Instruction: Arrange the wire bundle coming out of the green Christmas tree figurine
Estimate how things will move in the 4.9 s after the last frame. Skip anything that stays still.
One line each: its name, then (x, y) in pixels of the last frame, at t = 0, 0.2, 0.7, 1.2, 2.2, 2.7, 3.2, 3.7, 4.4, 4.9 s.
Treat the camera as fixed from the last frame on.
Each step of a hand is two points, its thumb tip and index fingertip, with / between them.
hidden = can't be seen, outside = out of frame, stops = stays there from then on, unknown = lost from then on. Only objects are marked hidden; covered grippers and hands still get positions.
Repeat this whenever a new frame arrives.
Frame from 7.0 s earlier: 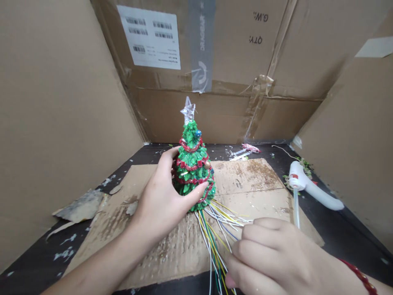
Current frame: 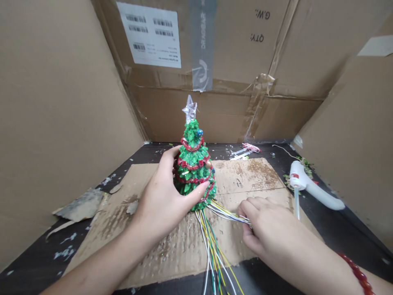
multicolored wire bundle: (221, 230) (221, 230) (220, 231) (221, 231) (220, 233) (221, 232) (221, 233) (221, 235) (220, 237) (219, 240)
right hand: (251, 226)/(246, 229) (248, 221)/(246, 226) (236, 223)/(239, 226) (243, 222)/(238, 225) (243, 228)/(245, 232) (237, 225)/(246, 237) (237, 225)/(247, 239) (239, 229)/(247, 246) (239, 236)/(249, 256) (240, 253)/(249, 266)

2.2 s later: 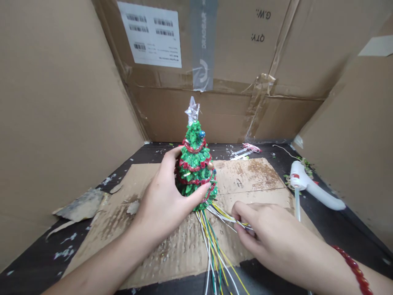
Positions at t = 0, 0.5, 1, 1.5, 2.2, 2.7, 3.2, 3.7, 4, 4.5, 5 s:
multicolored wire bundle: (221, 233) (222, 233) (222, 233) (222, 235) (221, 238) stops
left hand: (206, 181)/(189, 150) (209, 182)/(189, 149) (208, 183)/(189, 151) (209, 183)/(190, 151) (209, 183)/(189, 150) (210, 182)/(190, 150) (209, 184)/(190, 150) (208, 184)/(188, 151) (209, 184)/(190, 151) (209, 184)/(189, 150) (214, 186)/(195, 154)
right hand: (244, 228)/(246, 233) (238, 225)/(247, 237) (238, 226)/(248, 240) (240, 230)/(248, 247) (240, 236)/(251, 256) (241, 253)/(250, 267) (242, 257)/(247, 266) (227, 245)/(241, 239) (231, 236)/(245, 241) (232, 238)/(245, 239) (236, 244)/(245, 255)

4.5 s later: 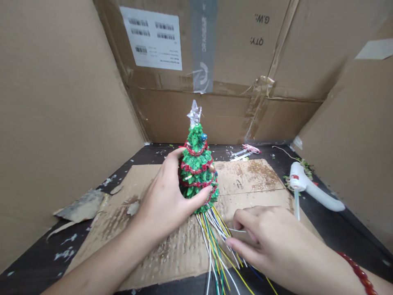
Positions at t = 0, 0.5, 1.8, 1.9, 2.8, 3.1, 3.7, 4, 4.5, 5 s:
green Christmas tree figurine: (198, 168) (198, 168) (195, 170) (195, 170) (221, 200) (225, 204) (217, 196) (206, 184) (195, 171) (187, 166)
multicolored wire bundle: (219, 242) (221, 240) (252, 229) (252, 225) (280, 276) (273, 280) (277, 276) (272, 268) (244, 224) (234, 211)
left hand: (208, 185)/(189, 151) (213, 187)/(195, 155) (185, 162)/(191, 150) (185, 161)/(195, 152) (222, 196)/(221, 182) (228, 203)/(219, 184) (218, 189)/(217, 180) (206, 181)/(204, 166) (195, 168)/(199, 160) (195, 162)/(192, 155)
right hand: (231, 238)/(244, 240) (236, 245)/(245, 256) (242, 202)/(237, 237) (241, 204)/(239, 234) (232, 220)/(249, 237) (235, 213)/(246, 237) (232, 232)/(252, 242) (237, 214)/(245, 238) (234, 209)/(242, 231) (228, 209)/(234, 228)

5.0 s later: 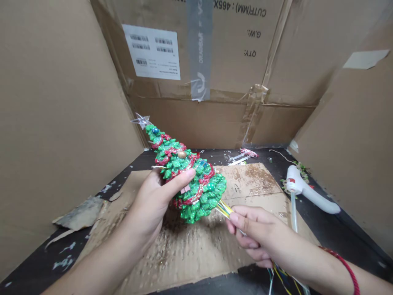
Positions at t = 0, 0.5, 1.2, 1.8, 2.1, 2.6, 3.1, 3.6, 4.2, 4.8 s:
green Christmas tree figurine: (185, 173) (179, 164) (184, 164) (185, 165) (185, 165) (187, 168) stops
multicolored wire bundle: (231, 216) (227, 213) (226, 213) (228, 218) (226, 215) (223, 225) (222, 227) stops
left hand: (193, 169)/(190, 161) (198, 176)/(181, 155) (202, 180)/(182, 151) (200, 179)/(180, 154) (201, 181)/(180, 155) (203, 184)/(181, 155) (204, 183)/(185, 159) (199, 177)/(183, 157) (197, 178)/(181, 149) (169, 167)/(165, 175)
right hand: (225, 215)/(231, 233) (232, 220)/(239, 232) (230, 220)/(234, 235) (228, 229)/(223, 233) (231, 221)/(237, 236) (235, 233)/(241, 244) (235, 236)/(241, 247) (235, 237)/(241, 248) stops

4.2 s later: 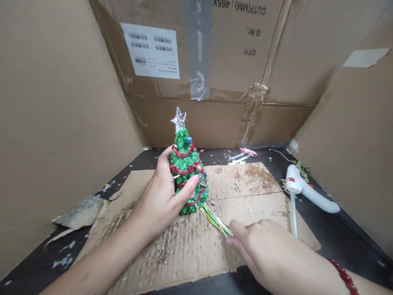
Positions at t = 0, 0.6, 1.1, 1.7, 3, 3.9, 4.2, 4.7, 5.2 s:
left hand: (197, 178)/(180, 148) (168, 166)/(165, 175) (177, 185)/(165, 198) (179, 178)/(166, 197) (177, 179)/(164, 196) (178, 180)/(164, 195) (178, 179)/(164, 195) (176, 179)/(163, 196) (179, 180)/(164, 197)

